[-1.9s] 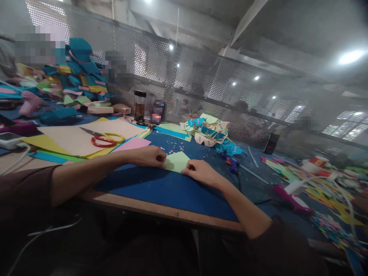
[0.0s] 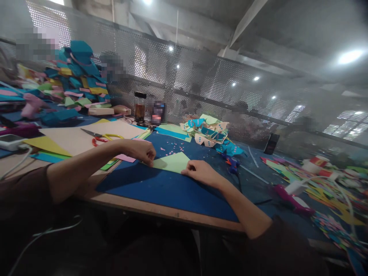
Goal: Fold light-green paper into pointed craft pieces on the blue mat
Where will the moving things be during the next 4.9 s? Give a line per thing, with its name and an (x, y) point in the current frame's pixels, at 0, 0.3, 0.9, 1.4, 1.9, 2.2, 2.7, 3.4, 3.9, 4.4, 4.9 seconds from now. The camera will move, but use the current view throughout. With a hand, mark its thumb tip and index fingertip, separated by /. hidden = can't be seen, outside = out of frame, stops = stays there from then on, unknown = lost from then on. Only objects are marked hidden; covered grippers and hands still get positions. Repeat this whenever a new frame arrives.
left hand: (151, 165)/(146, 165) (148, 165)/(143, 164) (144, 165)/(139, 163) (144, 165)/(139, 163) (144, 165)/(139, 163) (144, 165)/(140, 163) (150, 166)/(149, 165) (165, 168)/(164, 167) (162, 166)/(175, 173) stops

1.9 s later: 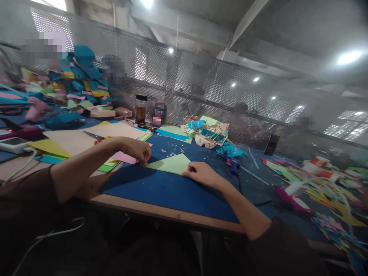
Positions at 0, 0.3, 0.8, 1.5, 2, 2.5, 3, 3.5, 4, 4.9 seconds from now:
left hand: (145, 167)/(141, 165) (146, 167)/(141, 165) (151, 168)/(150, 167) (166, 170)/(165, 169) (163, 168)/(176, 175) stops
right hand: (182, 174)/(190, 176) (182, 174)/(190, 176) (183, 174)/(190, 176) (183, 174)/(190, 176) (183, 173)/(190, 176) (183, 173)/(190, 176) (185, 176)/(191, 177) (191, 178)/(197, 179) (198, 179)/(203, 181) (206, 182)/(211, 182)

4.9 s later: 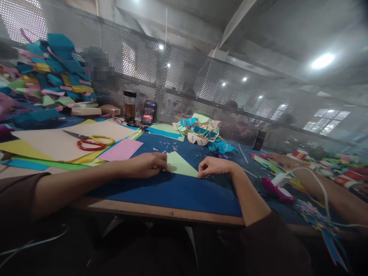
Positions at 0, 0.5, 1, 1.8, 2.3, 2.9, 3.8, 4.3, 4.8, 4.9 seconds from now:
left hand: (156, 168)/(170, 174) (157, 168)/(170, 174) (157, 167)/(170, 174) (157, 168)/(172, 174) (158, 168)/(171, 174) (159, 166)/(167, 174) (160, 169)/(165, 174) (162, 168)/(164, 172) stops
right hand: (199, 178)/(204, 179) (202, 180)/(208, 179) (206, 181)/(211, 179) (174, 173)/(179, 172) (175, 172)/(179, 173) stops

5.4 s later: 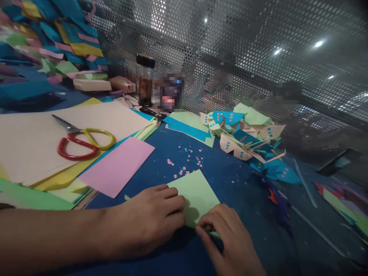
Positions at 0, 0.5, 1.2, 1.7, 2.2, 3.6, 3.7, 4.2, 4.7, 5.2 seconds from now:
light-green triangular folded paper: (194, 199) (193, 197) (196, 198) (194, 196) (197, 197) (197, 190) stops
left hand: (180, 224)/(174, 231) (179, 224)/(176, 229) (183, 216)/(177, 222) (183, 219)/(176, 222) (183, 217)/(177, 222) (181, 202)/(184, 208) (181, 201)/(184, 205) (179, 196)/(185, 203) (182, 200)/(185, 206) (181, 204)/(181, 209)
right hand: (201, 226)/(203, 234) (199, 223)/(203, 233) (201, 222)/(204, 233) (198, 222)/(203, 234) (198, 227)/(203, 235) (201, 212)/(206, 221) (201, 211)/(205, 220) (202, 216)/(203, 218) (204, 215)/(201, 216) (205, 214)/(203, 220)

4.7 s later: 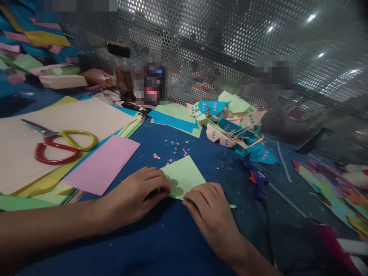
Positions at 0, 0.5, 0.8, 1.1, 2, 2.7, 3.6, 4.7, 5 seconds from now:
left hand: (167, 190)/(169, 196) (166, 194)/(167, 198) (162, 194)/(165, 199) (159, 193)/(163, 200) (152, 193)/(155, 198) (151, 189)/(149, 195) (148, 187)/(144, 194) (135, 174)/(129, 186) (132, 174)/(125, 183)
right hand: (187, 201)/(185, 202) (188, 200)/(186, 205) (187, 202)/(187, 206) (187, 203)/(188, 207) (189, 202)/(189, 206) (193, 202)/(194, 208) (209, 207)/(211, 211) (223, 210)/(224, 215) (223, 210)/(225, 216)

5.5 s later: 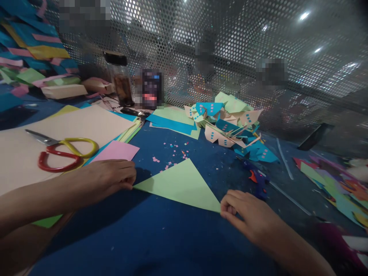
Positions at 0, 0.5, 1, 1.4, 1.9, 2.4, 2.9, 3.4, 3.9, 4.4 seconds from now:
left hand: (131, 178)/(125, 187) (132, 181)/(125, 188) (153, 191)/(153, 195) (167, 193)/(163, 199) (168, 192)/(162, 199) (166, 190)/(164, 196) (164, 191)/(169, 197) (158, 193)/(177, 199) stops
right hand: (225, 212)/(225, 217) (201, 209)/(202, 213) (201, 206)/(200, 212) (195, 205)/(196, 209) (195, 203)/(199, 208) (195, 202)/(202, 208) (198, 202)/(203, 207) (204, 200)/(209, 207) (213, 203)/(219, 209) (223, 203)/(223, 205)

